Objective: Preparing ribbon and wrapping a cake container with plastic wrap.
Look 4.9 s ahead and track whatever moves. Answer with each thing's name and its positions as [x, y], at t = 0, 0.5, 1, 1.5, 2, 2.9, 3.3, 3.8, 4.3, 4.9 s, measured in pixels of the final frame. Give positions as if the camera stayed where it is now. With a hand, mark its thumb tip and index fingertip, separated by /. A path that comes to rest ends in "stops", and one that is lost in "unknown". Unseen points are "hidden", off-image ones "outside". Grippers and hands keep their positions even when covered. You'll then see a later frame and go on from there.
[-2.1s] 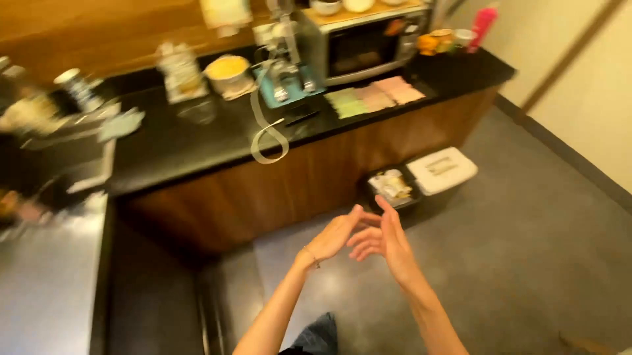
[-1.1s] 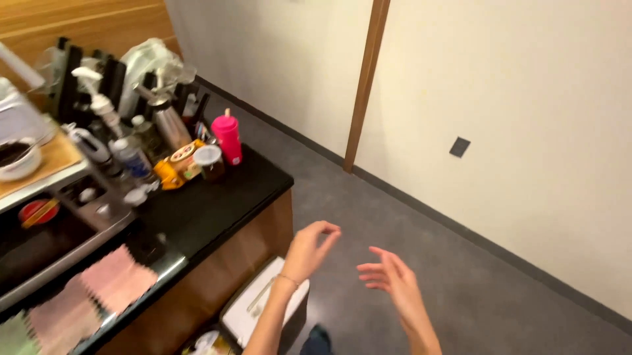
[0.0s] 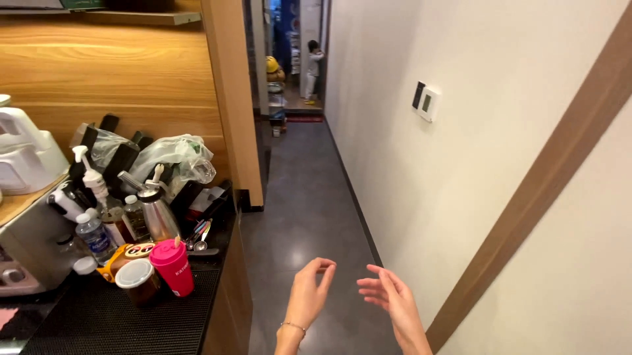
left hand: [332, 266]/[336, 270] [360, 267]/[362, 268] [361, 269]/[362, 272] [358, 272]/[360, 275] [360, 274]/[362, 278] [367, 269]/[371, 271] [354, 260]/[358, 262] [336, 183]/[341, 188] [327, 156]/[330, 159] [331, 108]/[334, 111]
right hand: [382, 270]/[365, 267] [396, 261]/[379, 259] [394, 262]/[379, 260] [392, 265]/[376, 263] [391, 268]/[375, 267] [391, 266]/[377, 267] [378, 256]/[366, 258] [355, 183]/[348, 186] [343, 159]/[338, 161] [342, 104]/[338, 106]

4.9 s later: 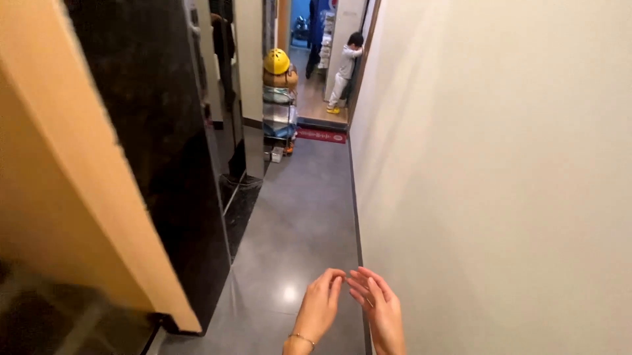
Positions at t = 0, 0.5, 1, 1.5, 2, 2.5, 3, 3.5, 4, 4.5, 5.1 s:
left hand: [339, 278]/[345, 278] [350, 156]/[353, 160] [355, 114]/[357, 117] [343, 89]/[344, 91] [338, 76]/[338, 78] [337, 66]/[338, 68] [334, 56]/[335, 58] stops
right hand: [370, 278]/[357, 270] [367, 160]/[360, 160] [373, 111]/[368, 111] [351, 93]/[348, 94] [345, 79]/[345, 81] [345, 67]/[342, 69] [341, 61]/[339, 63] [339, 53]/[336, 54] [341, 52]/[338, 54] [340, 54]/[336, 56] [337, 55]/[333, 57]

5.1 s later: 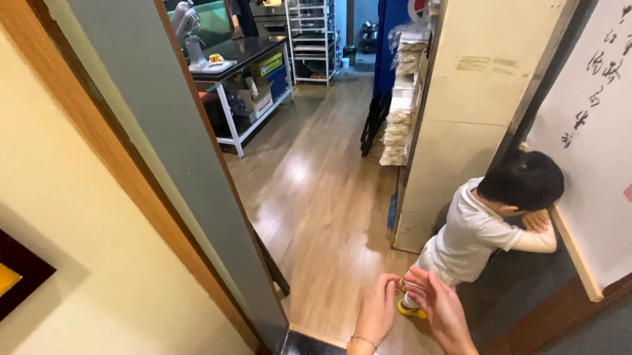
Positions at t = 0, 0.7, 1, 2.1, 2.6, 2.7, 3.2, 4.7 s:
left hand: [391, 283]/[398, 284] [389, 290]/[399, 291] [387, 295]/[397, 294] outside outside outside unknown
right hand: [430, 273]/[411, 270] [411, 289]/[408, 279] [418, 286]/[412, 280] outside outside outside unknown

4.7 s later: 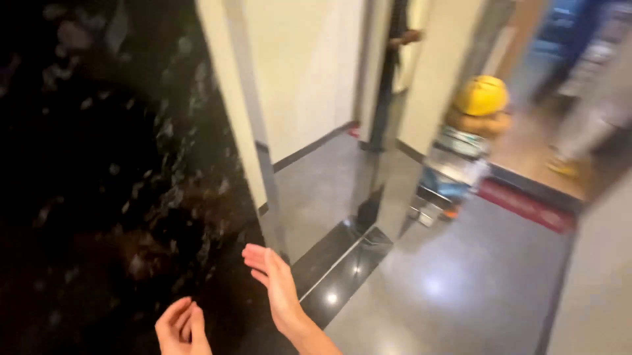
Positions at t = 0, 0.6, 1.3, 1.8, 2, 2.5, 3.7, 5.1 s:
left hand: [194, 306]/[185, 302] outside outside outside outside outside outside unknown
right hand: [268, 249]/[247, 247] outside unknown

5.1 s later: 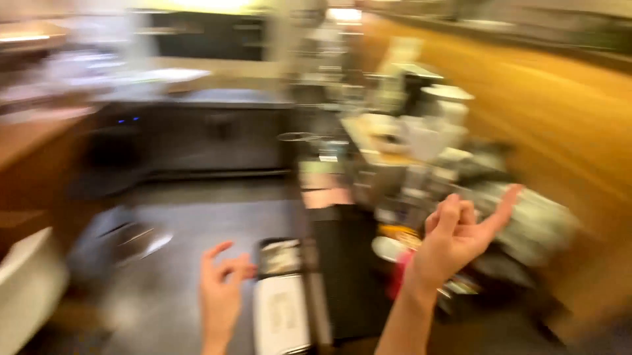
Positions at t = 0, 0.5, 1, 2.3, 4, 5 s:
white square cake board: [178, 76] [178, 76] [178, 76] [178, 76] [161, 76] hidden
left hand: [243, 259]/[249, 266] [278, 271]/[280, 257] [184, 204]/[189, 199] [182, 80]/[190, 81] [158, 56]/[161, 57] [230, 69]/[240, 73]

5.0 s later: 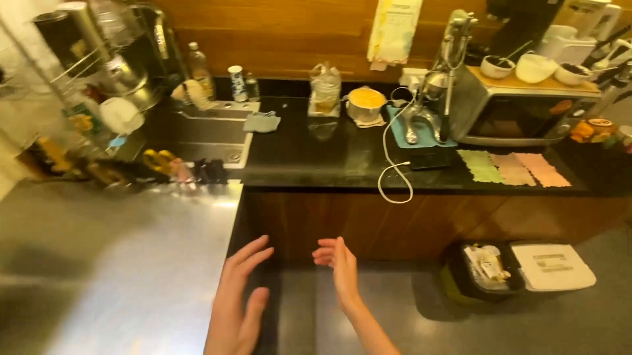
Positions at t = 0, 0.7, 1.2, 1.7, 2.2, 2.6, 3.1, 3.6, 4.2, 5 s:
round metal pan with cake: [365, 105] [365, 105] [369, 110] [328, 140] [322, 128] [314, 118] stops
clear plastic wrap sheet: hidden [370, 96] [369, 108] [328, 143] [323, 145] [323, 144] [317, 156] [315, 147] [314, 157] [314, 142]
left hand: [256, 296]/[267, 260] [360, 119]/[360, 123] [353, 119]/[354, 124] [306, 148]/[304, 154] [306, 162]/[306, 169] [307, 165]/[310, 169] [290, 163]/[291, 168] [289, 154]/[291, 161] [281, 161]/[287, 164] [301, 160]/[301, 170]
right hand: [341, 241]/[319, 246] [399, 169]/[389, 171] [402, 153]/[393, 156] [354, 144]/[347, 154] [346, 168]/[344, 174] [348, 174]/[347, 176] [349, 151]/[350, 152] [324, 132]/[323, 138] [330, 142]/[329, 151] [333, 138]/[332, 138]

